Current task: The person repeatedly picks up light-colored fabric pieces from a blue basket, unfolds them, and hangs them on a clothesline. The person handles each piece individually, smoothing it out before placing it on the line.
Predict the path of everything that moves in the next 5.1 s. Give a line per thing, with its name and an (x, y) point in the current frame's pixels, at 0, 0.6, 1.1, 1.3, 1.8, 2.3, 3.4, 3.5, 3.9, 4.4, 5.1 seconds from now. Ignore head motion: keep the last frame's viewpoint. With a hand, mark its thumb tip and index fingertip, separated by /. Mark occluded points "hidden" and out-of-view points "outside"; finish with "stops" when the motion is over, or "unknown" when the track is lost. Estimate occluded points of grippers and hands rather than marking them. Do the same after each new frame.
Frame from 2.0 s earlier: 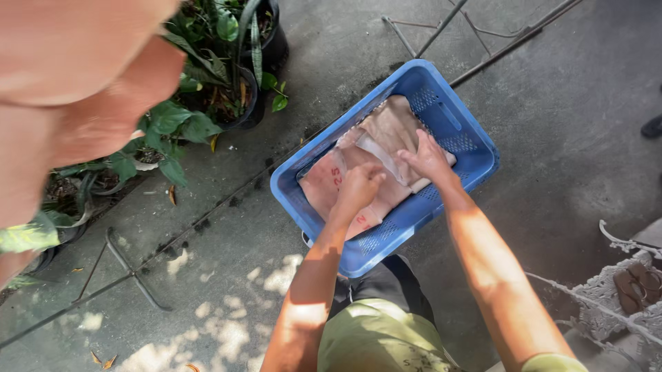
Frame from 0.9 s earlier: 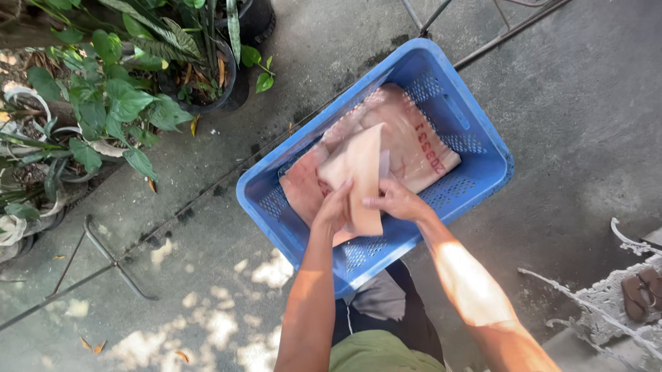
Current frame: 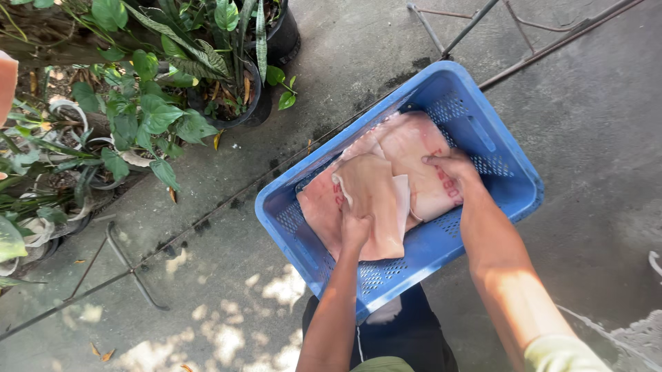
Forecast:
long beige skin-like sheet: (372, 202) (357, 193) (363, 159) stops
pale pink sheet stamped 2208531: (422, 165) (420, 168) (364, 207) (355, 201) (358, 202) (359, 205) (319, 233) (319, 229) (327, 247) (263, 329) outside
plain cream skin-like sheet: hidden hidden (417, 139) (421, 151) (404, 144) (427, 167) (386, 261) (384, 269) (401, 260) (332, 348) outside
left hand: (370, 212)/(343, 192) (400, 212)/(395, 193) (359, 232)/(345, 226) (369, 223)/(364, 220) (368, 222)/(360, 214) (383, 233)/(380, 226) (342, 250)/(339, 235) (343, 251)/(339, 235) (343, 265)/(341, 244) (289, 352)/(284, 322) outside
right hand: (424, 159)/(439, 163) (456, 206)/(455, 187) (396, 153)/(390, 147) (381, 160)/(378, 154) (389, 149)/(406, 126) (420, 174)/(420, 166) (308, 220)/(313, 189) (315, 218)/(325, 180) (353, 228)/(347, 198) (335, 313)/(324, 236) outside

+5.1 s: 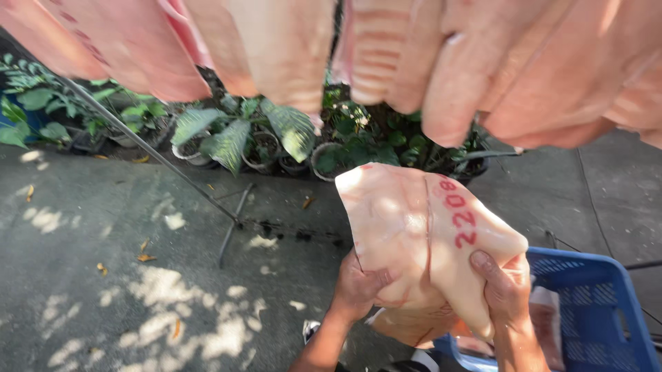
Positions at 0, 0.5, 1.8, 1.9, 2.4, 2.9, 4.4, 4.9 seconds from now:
pale pink sheet stamped 2208531: (424, 238) (388, 188) outside (376, 5) (375, 12) (362, 6) hidden hidden
plain cream skin-like sheet: (414, 323) (383, 266) outside outside (474, 10) (451, 8) hidden hidden
left hand: (398, 271)/(390, 236) (360, 259)/(356, 240) outside outside outside outside (465, 298)/(468, 281) (495, 341)/(493, 334)
right hand: (473, 256)/(479, 228) (439, 214)/(454, 191) outside outside outside outside (466, 297)/(478, 291) (510, 343)/(533, 340)

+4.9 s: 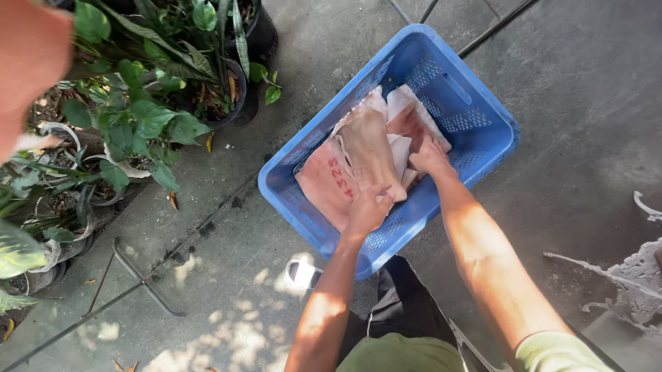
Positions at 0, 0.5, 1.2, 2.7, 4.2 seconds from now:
long beige skin-like sheet: (369, 150) (369, 150) (369, 150) (370, 148) outside
reddish pink sheet with white edge: (414, 119) (417, 124) (417, 129) (371, 198) outside
left hand: (391, 196)/(387, 186) (408, 194)/(393, 169) (395, 192)/(376, 170) (360, 200)/(357, 190) outside
right hand: (414, 157)/(429, 132) (411, 153)/(431, 131) (417, 150)/(425, 149) (390, 123)/(399, 119) outside

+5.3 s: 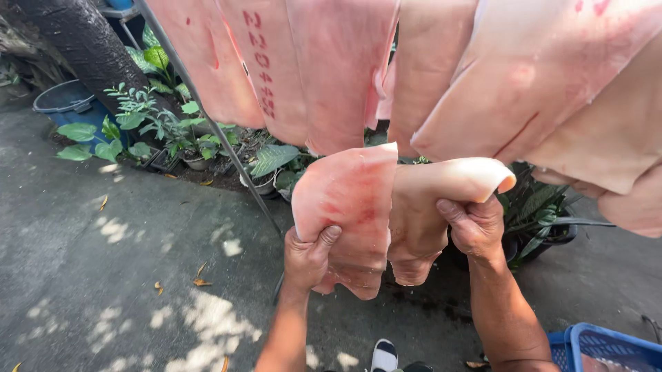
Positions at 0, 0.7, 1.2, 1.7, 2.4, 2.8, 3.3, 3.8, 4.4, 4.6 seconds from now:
long beige skin-like sheet: (424, 212) (433, 27) (418, 18) (426, 82) (399, 61) (403, 66) (399, 68) (359, 100) stops
reddish pink sheet with white edge: (346, 217) outside outside outside stops
left hand: (338, 227)/(339, 217) outside outside outside (381, 27)/outside (387, 32)/outside (396, 33)/outside (441, 47)/(455, 6) (429, 228)/(444, 191) (440, 280)/(456, 246)
right hand: (442, 205)/(448, 183) outside outside outside (396, 27)/outside (401, 42)/outside (407, 55)/outside (422, 65)/(436, 14) (432, 236)/(469, 205) (441, 285)/(477, 265)

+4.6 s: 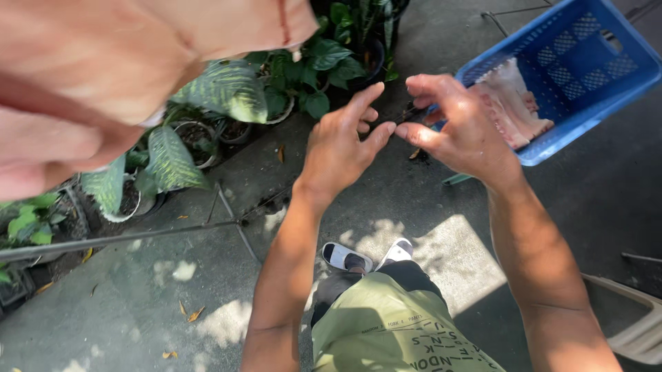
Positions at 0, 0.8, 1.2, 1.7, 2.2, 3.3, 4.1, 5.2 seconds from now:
pink sheet stamped 204325: (496, 119) (496, 119) (496, 119) (475, 122) (521, 105) (502, 118) (520, 99) (335, 189)
pale pink sheet with a slit: (514, 103) (514, 103) (514, 103) (514, 103) (514, 103) (482, 113) (579, 117) hidden
left hand: (392, 129)/(377, 84) (469, 166)/(478, 147) (468, 171)/(478, 152) (468, 156)/(460, 139) (496, 131)/(491, 129) (489, 131)/(482, 131) (505, 117)/(504, 109) (294, 223)/(298, 190)
right hand: (396, 133)/(409, 83) (486, 164)/(505, 146) (477, 153)/(504, 138) (461, 149)/(470, 145) (522, 134)/(507, 131) (487, 130)/(494, 131) (574, 132)/(568, 122) (342, 142)/(326, 146)

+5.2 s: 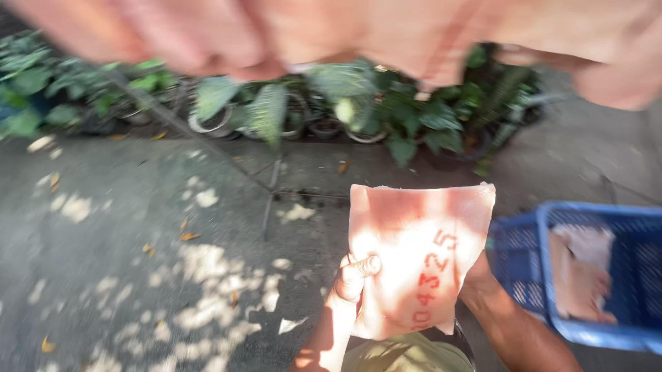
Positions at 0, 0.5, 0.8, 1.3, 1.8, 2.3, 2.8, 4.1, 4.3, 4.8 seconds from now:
pink sheet stamped 204325: (416, 258) (335, 216) (322, 186) (284, 133) outside outside outside stops
pale pink sheet with a slit: hidden (382, 258) (360, 231) (334, 158) (302, 73) outside outside outside outside outside
left hand: (375, 261)/(389, 237) (294, 238)/(298, 208) (276, 205)/(268, 173) (226, 134)/(237, 118) outside outside outside outside outside outside
right hand: (450, 229)/(433, 221) (356, 172)/(345, 168) (338, 157)/(329, 155) (307, 101)/(302, 97) outside outside outside outside outside outside

